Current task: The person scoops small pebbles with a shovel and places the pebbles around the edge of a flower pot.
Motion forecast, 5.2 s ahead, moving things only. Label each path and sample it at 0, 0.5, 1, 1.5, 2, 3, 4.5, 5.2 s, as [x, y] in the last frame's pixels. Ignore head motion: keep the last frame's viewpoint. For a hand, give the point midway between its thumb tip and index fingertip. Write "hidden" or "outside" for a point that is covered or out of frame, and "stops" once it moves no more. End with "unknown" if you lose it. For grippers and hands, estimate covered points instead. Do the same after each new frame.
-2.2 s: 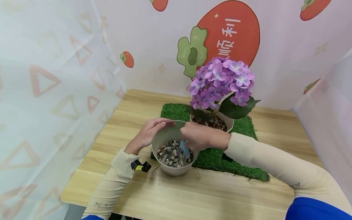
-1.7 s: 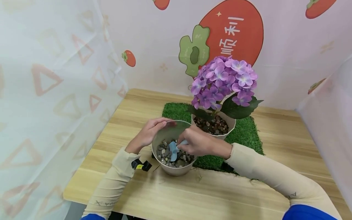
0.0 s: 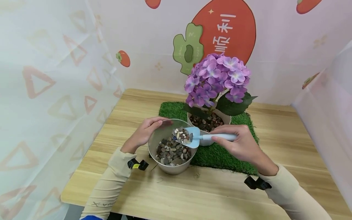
light blue garden shovel: [200, 137] [218, 135] [228, 131] [224, 127] [214, 123] [216, 125] [198, 132] [177, 132]
scoop of small pebbles: [182, 135] [200, 131] [211, 126] [209, 122] hidden hidden hidden hidden
right hand: [210, 137] [228, 137] [238, 133] [232, 127] [216, 123] [216, 125] [203, 133] [183, 130]

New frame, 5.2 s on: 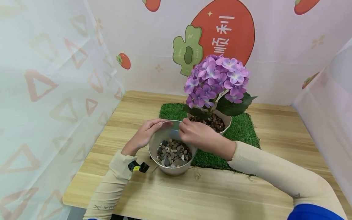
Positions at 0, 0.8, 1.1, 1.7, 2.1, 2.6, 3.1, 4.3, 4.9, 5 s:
light blue garden shovel: [177, 133] [179, 147] [179, 149] [180, 147] [185, 140] [194, 139] [210, 137] [235, 125] [243, 117] [244, 116]
scoop of small pebbles: hidden hidden hidden [168, 154] [169, 147] [178, 142] [193, 137] [220, 122] hidden hidden
right hand: [184, 131] [180, 150] [182, 153] [184, 144] [192, 136] [203, 136] [220, 136] [245, 126] [238, 115] [236, 114]

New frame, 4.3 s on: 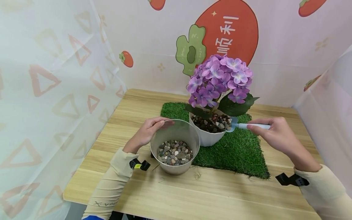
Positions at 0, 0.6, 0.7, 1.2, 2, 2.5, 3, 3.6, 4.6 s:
light blue garden shovel: [237, 125] [245, 117] [245, 116] [241, 114] [249, 113] [247, 124] [234, 129] [205, 133] [172, 145]
right hand: [247, 126] [240, 116] [238, 114] [235, 112] [248, 112] [259, 126] [246, 130] [211, 134] [178, 145]

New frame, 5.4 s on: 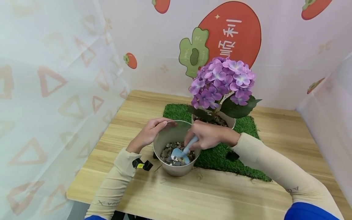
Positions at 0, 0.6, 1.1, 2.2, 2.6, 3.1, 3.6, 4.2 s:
light blue garden shovel: [185, 152] [184, 150] [186, 145] [202, 133] [214, 127] [230, 126] [235, 127] [238, 127]
scoop of small pebbles: [177, 161] [172, 159] [168, 151] [184, 132] [196, 125] [212, 122] [217, 125] [221, 124]
right hand: [185, 150] [185, 148] [193, 142] [214, 132] [226, 127] [242, 126] [244, 127] [249, 126]

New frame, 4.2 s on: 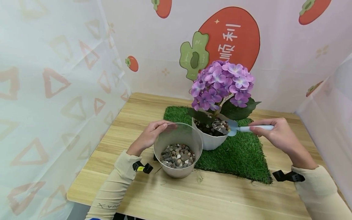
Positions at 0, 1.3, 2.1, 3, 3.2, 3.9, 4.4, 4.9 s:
light blue garden shovel: [238, 128] [229, 127] [237, 124] [204, 131] [200, 133] [181, 138] [179, 137] [188, 149]
right hand: [249, 127] [233, 125] [245, 125] [211, 135] [207, 135] [187, 139] [185, 142] [191, 147]

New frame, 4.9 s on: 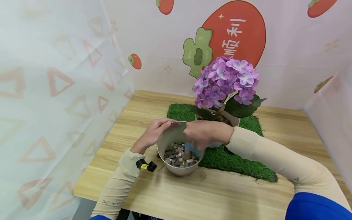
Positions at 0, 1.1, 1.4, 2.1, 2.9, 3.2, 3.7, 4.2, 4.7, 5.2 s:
light blue garden shovel: [191, 147] [189, 154] [186, 155] [181, 149] [186, 149] [189, 147] [198, 143] [213, 137] [233, 130] [244, 129]
scoop of small pebbles: hidden hidden hidden [170, 155] [169, 149] [172, 147] [181, 141] [195, 134] [214, 125] [226, 126]
right hand: [194, 145] [194, 153] [189, 156] [179, 151] [189, 147] [194, 147] [205, 143] [221, 139] [243, 132] [252, 129]

